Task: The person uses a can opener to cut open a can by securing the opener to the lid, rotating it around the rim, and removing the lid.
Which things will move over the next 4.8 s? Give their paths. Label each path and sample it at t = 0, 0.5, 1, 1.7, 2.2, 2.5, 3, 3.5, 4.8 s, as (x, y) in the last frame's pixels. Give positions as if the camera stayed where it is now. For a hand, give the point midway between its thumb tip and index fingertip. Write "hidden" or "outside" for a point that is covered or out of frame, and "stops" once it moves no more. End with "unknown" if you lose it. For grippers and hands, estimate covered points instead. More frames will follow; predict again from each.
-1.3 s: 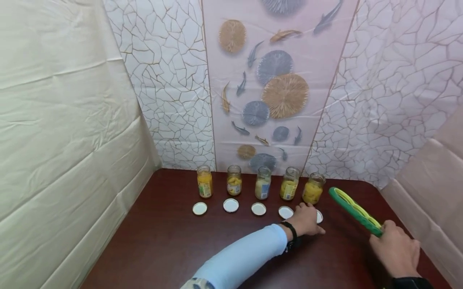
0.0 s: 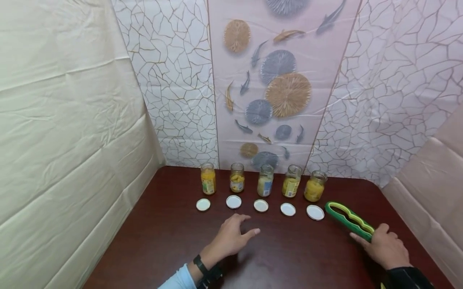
green and yellow jar opener: (352, 222) (345, 217) (343, 211) (348, 203) (350, 200) (350, 199) (350, 199) (351, 199) hidden
left hand: (259, 223) (254, 222) (250, 220) (242, 216) (239, 215) (235, 212) (237, 216) (236, 217) unknown
right hand: (368, 235) (359, 233) (355, 226) (358, 214) stops

